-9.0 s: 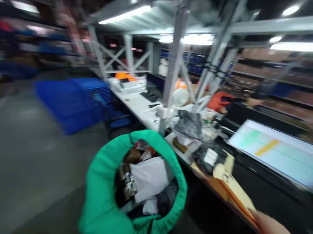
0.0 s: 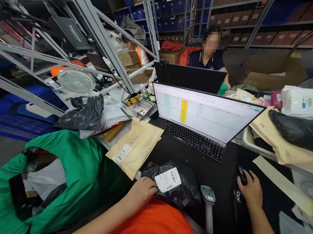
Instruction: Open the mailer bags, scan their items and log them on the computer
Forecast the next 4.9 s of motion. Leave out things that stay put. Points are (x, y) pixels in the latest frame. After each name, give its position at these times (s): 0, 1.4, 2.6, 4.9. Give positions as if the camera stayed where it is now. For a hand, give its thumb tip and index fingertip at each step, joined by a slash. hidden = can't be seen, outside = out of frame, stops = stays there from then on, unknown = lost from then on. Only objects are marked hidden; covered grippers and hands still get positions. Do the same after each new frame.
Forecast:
black mailer bag with white label: (172, 184) (159, 160) (160, 169) (158, 173)
left hand: (152, 193)/(156, 192) (155, 169)/(158, 170) (156, 186)/(159, 174) (159, 186)/(159, 182)
right hand: (239, 176)/(243, 170) (169, 178)/(167, 169) (162, 179)/(166, 180) (177, 163)/(179, 160)

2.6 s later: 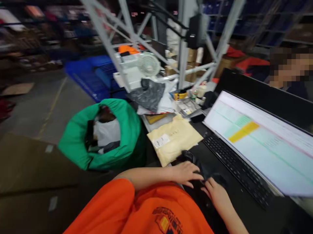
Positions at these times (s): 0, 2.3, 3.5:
black mailer bag with white label: (201, 174) (200, 178) (182, 156)
white plastic bag with red print: hidden (220, 182) (219, 170)
left hand: (195, 188)/(199, 179) (199, 191)/(197, 186) (203, 172)/(206, 175)
right hand: (203, 186)/(204, 188) (228, 181)/(229, 179) (217, 189)/(211, 181)

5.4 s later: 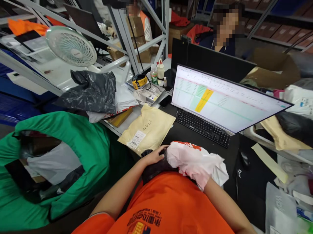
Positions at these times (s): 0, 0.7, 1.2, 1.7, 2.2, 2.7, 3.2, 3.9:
black mailer bag with white label: (157, 166) (159, 165) (166, 161) (162, 161) (153, 153) stops
white plastic bag with red print: hidden hidden (182, 137) (192, 137) stops
pink oval zip case: hidden hidden (217, 161) (177, 148) (178, 150) (180, 154) (181, 155) (188, 157)
left hand: (168, 156)/(170, 149) (172, 157)/(173, 157) (161, 141)/(161, 142) (164, 149)/(164, 147) (179, 157)/(177, 145) (183, 161)/(179, 151) (183, 162)/(179, 151) (191, 164)/(188, 150)

